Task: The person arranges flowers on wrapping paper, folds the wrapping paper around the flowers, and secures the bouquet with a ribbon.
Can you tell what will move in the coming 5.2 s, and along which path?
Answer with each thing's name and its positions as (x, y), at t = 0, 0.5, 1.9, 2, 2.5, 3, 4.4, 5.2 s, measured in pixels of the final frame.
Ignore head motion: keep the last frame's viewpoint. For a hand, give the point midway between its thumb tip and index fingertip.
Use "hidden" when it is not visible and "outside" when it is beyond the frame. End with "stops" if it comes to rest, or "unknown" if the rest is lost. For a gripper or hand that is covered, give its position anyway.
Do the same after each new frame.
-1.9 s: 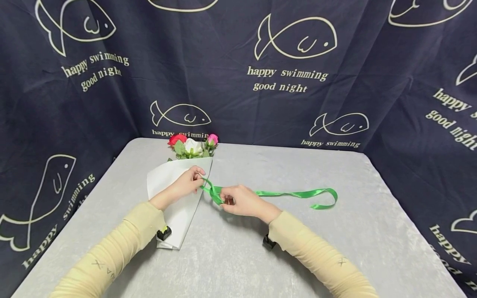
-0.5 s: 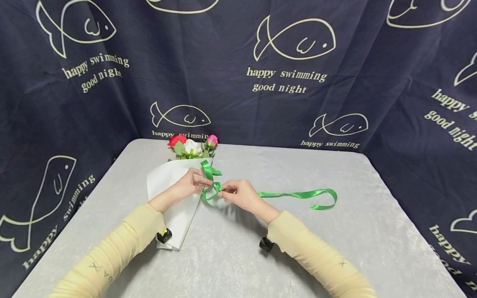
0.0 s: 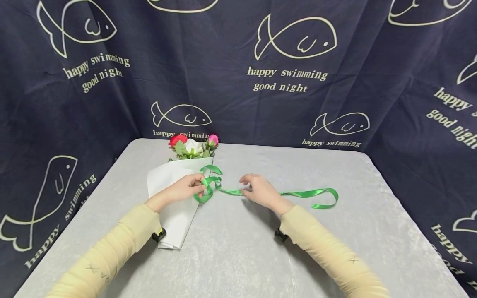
green satin ribbon: (240, 193) (242, 194) (253, 185) (254, 190) (255, 198) (254, 200) (249, 198) (246, 203)
left hand: (209, 188) (199, 191) (174, 193) (173, 193) (169, 199) (167, 200) (139, 193) unknown
right hand: (244, 188) (275, 195) (356, 190) (361, 190) (370, 192) (349, 197) (315, 204) (297, 196)

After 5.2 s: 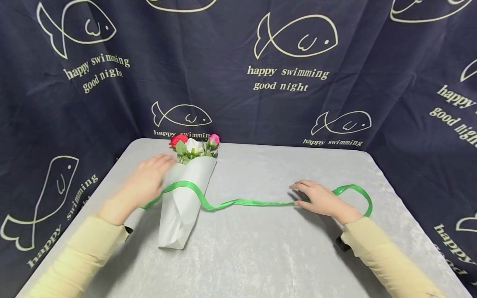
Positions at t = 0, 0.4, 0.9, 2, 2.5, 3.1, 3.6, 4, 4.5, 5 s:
rose bouquet wrapped in white paper: (186, 190) (186, 190) (186, 190) (186, 190) (183, 190) (183, 190) (184, 191) (185, 190) (190, 184) (197, 165)
right hand: (298, 196) (282, 196) (253, 193) (206, 189) (193, 196) (188, 195) (187, 199) (192, 196) (198, 188) (208, 171)

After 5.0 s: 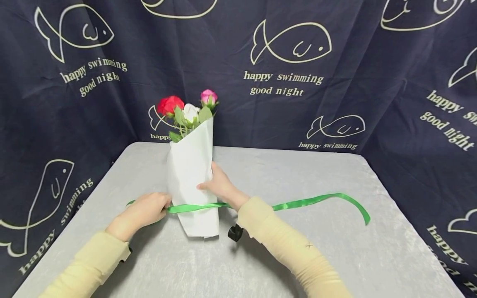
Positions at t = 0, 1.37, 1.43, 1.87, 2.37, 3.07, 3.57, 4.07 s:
green satin ribbon: (238, 206) (226, 218) (226, 218) (227, 216) (220, 198) stops
rose bouquet wrapped in white paper: (194, 168) (244, 147) (246, 148) (251, 156) (257, 160) (259, 157) (257, 149) (260, 148)
right hand: (205, 174) (254, 154) (256, 155) (261, 163) (266, 168) (263, 159) (265, 166) (266, 167)

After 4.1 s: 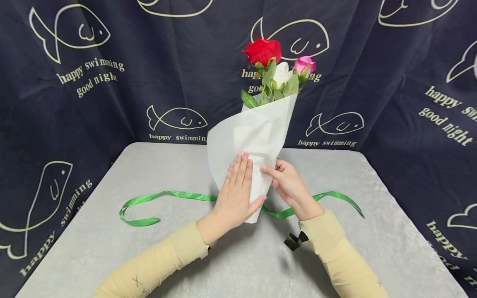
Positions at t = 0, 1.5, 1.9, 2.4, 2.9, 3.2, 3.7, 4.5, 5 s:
rose bouquet wrapped in white paper: (259, 147) (251, 155) (256, 149) (261, 146) (262, 145) (259, 143) (260, 143) (257, 148) (251, 152)
left hand: (262, 180) (250, 161) (254, 184) (250, 181) (256, 160) (251, 159) (250, 158) (257, 168) (251, 158)
right hand: (265, 166) (261, 174) (264, 169) (266, 166) (262, 169) (262, 170) (262, 169) (261, 174) (257, 177)

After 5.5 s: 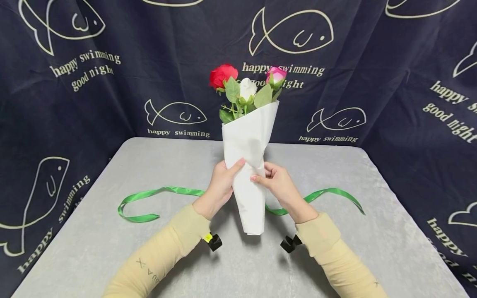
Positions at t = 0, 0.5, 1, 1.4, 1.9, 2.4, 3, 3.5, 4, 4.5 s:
green satin ribbon: (209, 195) (209, 195) (209, 195) (209, 195) (209, 195) (209, 195) (209, 195) (209, 195) (209, 195) (225, 196)
rose bouquet wrapped in white paper: (247, 155) (242, 158) (242, 154) (247, 156) (251, 162) (252, 160) (248, 167) (247, 176) (246, 179) (245, 179)
left hand: (249, 158) (249, 159) (249, 161) (253, 163) (257, 167) (257, 166) (255, 166) (253, 171) (246, 176) (228, 200)
right hand: (256, 173) (256, 174) (259, 169) (269, 149) (278, 144) (278, 145) (261, 165) (260, 169) (257, 172) (256, 173)

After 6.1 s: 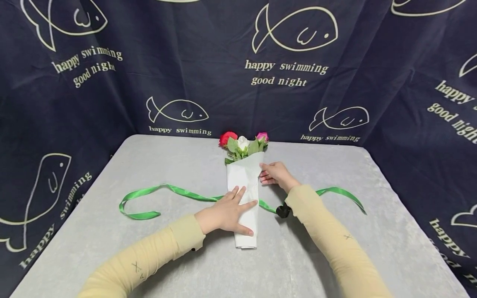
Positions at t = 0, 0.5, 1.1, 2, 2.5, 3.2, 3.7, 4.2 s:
green satin ribbon: (219, 199) (219, 199) (219, 199) (218, 199) (234, 196) (238, 196) stops
right hand: (265, 169) (266, 167) (277, 167) (292, 213) (315, 189) (318, 171) stops

